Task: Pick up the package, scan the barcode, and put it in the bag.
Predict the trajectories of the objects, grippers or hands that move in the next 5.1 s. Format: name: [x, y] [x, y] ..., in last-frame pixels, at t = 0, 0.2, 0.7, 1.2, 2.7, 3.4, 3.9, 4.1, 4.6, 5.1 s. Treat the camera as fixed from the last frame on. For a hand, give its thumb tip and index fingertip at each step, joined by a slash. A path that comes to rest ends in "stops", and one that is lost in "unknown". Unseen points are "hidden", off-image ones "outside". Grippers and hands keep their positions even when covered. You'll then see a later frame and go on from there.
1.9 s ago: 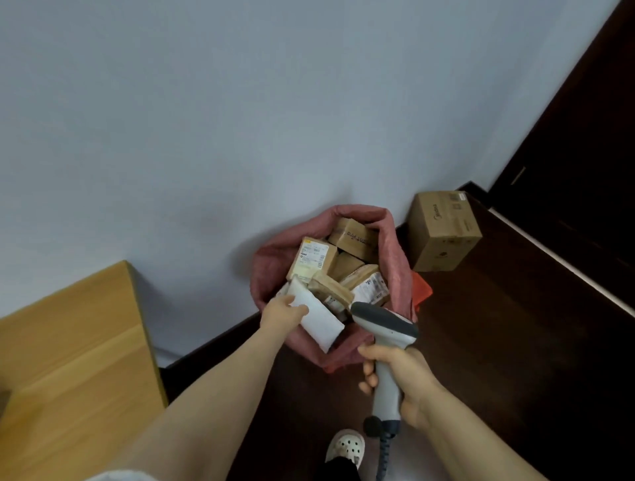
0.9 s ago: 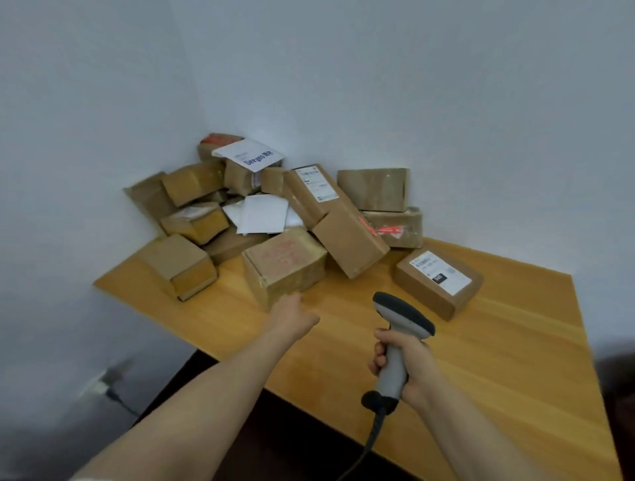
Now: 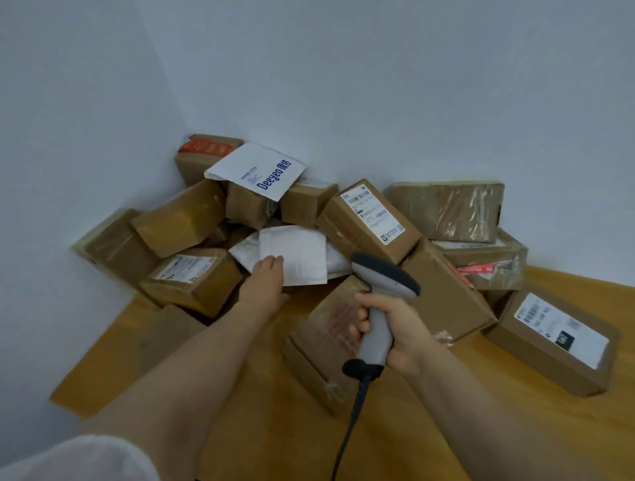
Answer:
gray handheld barcode scanner: [380, 303] [349, 299] [333, 314] [358, 445] outside hidden outside outside outside outside
small white envelope with barcode label: [294, 255] [292, 255] [276, 235] [251, 296] [408, 331] outside outside outside outside outside
left hand: [289, 290]/[280, 252] [284, 280]/[280, 239] [241, 238]/[247, 236] [206, 314]/[211, 303] [367, 330]/[370, 330] outside outside outside outside outside
right hand: [349, 301]/[358, 308] [322, 295]/[328, 300] [298, 313]/[306, 315] [304, 470]/[317, 453] outside unknown

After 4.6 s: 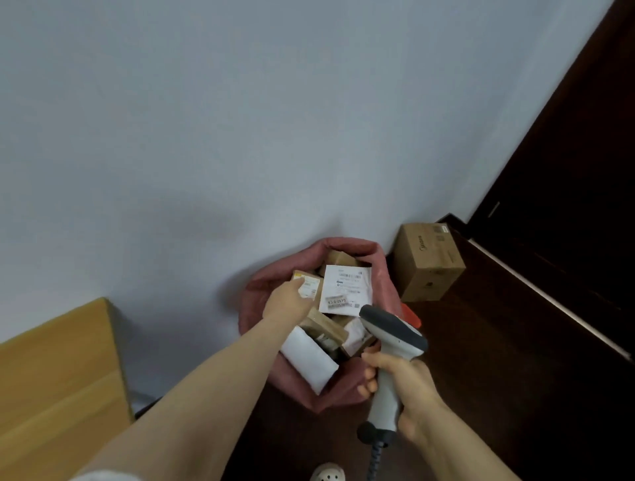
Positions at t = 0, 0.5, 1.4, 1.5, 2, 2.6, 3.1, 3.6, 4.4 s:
gray handheld barcode scanner: [391, 359] outside hidden hidden hidden hidden hidden hidden hidden
left hand: [308, 302]/[306, 284] outside unknown
right hand: [361, 364]/[365, 362] outside unknown

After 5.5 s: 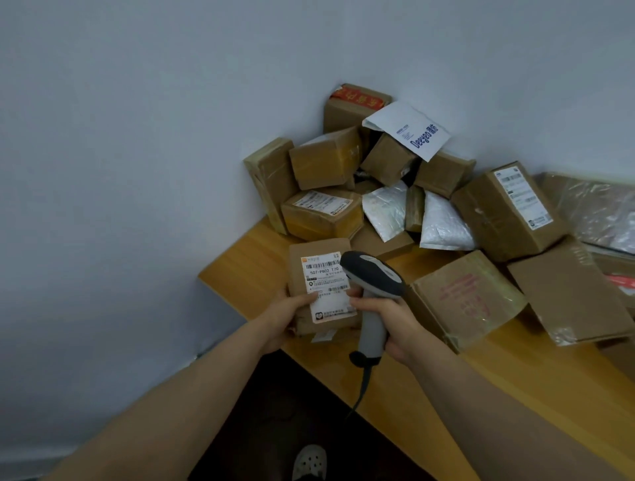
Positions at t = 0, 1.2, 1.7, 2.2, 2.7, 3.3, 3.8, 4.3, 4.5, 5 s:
gray handheld barcode scanner: [374, 300] [395, 297] [586, 419] outside outside outside hidden hidden hidden hidden
cardboard box with yellow tape and orange-logo label: [323, 287] [301, 234] [544, 305] outside hidden hidden hidden hidden hidden hidden
left hand: [323, 298]/[306, 283] [295, 246]/[282, 239] [462, 283]/[444, 285] outside outside outside outside outside outside outside
right hand: [346, 305]/[348, 299] [356, 302]/[367, 301] [545, 403]/[554, 400] outside outside outside outside outside outside outside

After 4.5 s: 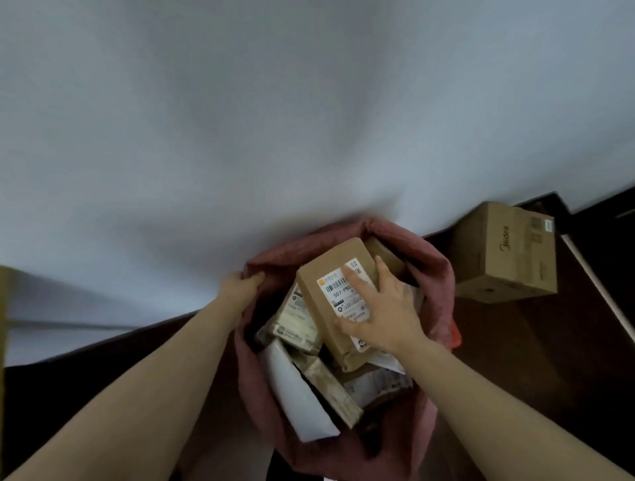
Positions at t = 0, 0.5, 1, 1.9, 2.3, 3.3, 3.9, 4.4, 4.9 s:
pink woven sack: [344, 347] [347, 345] [359, 335] [391, 307] [411, 297] [369, 304] [371, 313] [371, 332] [381, 350]
cardboard box with yellow tape and orange-logo label: [343, 300] [347, 272] stops
left hand: [261, 275]/[253, 281] [257, 246]/[239, 281] [253, 273]/[255, 284] [293, 285]/[300, 284] [332, 358]/[316, 323] [270, 317]/[244, 313] [370, 446]/[372, 443] [341, 385]/[333, 327] [329, 409]/[322, 337]
right hand: [340, 323]/[345, 264] [421, 337]/[498, 333] [490, 318]/[499, 314] [546, 207]/[549, 192] [528, 161]/[542, 155] [524, 220]/[534, 175] [454, 360]/[507, 341] [505, 396]/[536, 394] [481, 411]/[499, 372]

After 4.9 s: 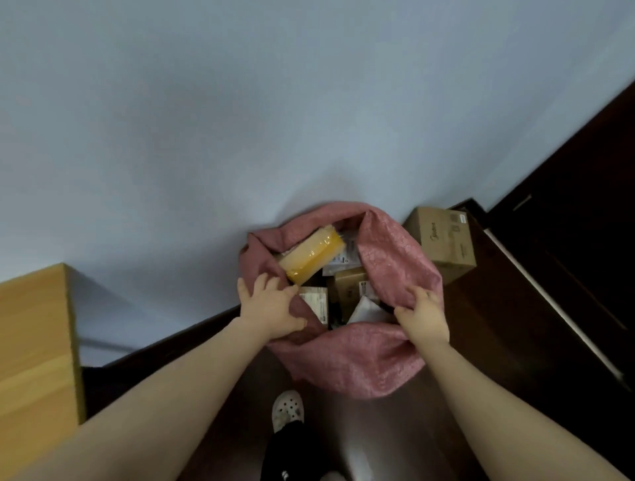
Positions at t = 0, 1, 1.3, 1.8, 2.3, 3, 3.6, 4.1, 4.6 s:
pink woven sack: [342, 300] [229, 379] stops
right hand: [400, 307]/[410, 286] outside outside outside unknown

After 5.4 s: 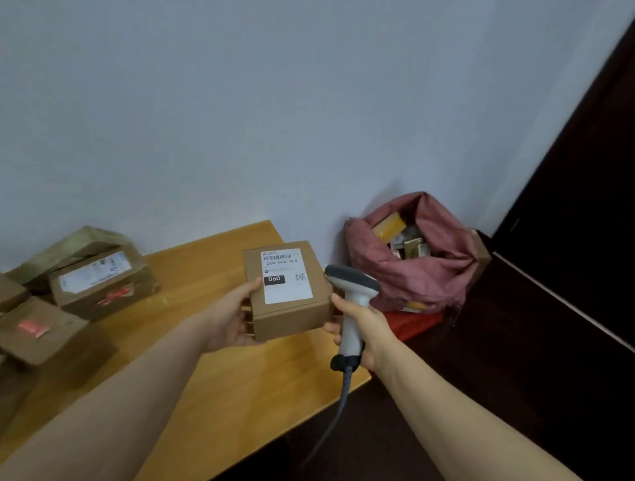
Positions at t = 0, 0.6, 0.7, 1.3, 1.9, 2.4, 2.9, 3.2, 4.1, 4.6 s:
gray handheld barcode scanner: [352, 307] [505, 270] [503, 260] [472, 231] [469, 230] [452, 272] [264, 299] [158, 303] [186, 359] [186, 395]
cardboard box with black 060 label: [288, 289] [461, 231] [452, 225] [445, 209] [447, 210] [473, 221] hidden hidden hidden hidden
cardboard box with red tape strip and blue-marked label: [48, 342] [48, 342] [48, 342] [48, 342] [48, 342] [48, 342] [48, 342] [55, 337] [119, 412] [136, 437]
left hand: [263, 283]/[271, 303] [427, 241]/[408, 247] [423, 232]/[405, 237] [421, 228]/[428, 216] [420, 242]/[426, 229] [387, 276]/[370, 258] [165, 339]/[127, 339] [89, 319]/[5, 326] [111, 430]/[48, 441] [96, 461]/[109, 377]
right hand: [328, 300]/[333, 301] [480, 275]/[483, 274] [480, 266]/[482, 266] [457, 235]/[458, 236] [455, 233]/[454, 236] [431, 282]/[426, 280] [240, 313]/[242, 315] [139, 317]/[143, 318] [167, 380]/[171, 374] [159, 412]/[171, 407]

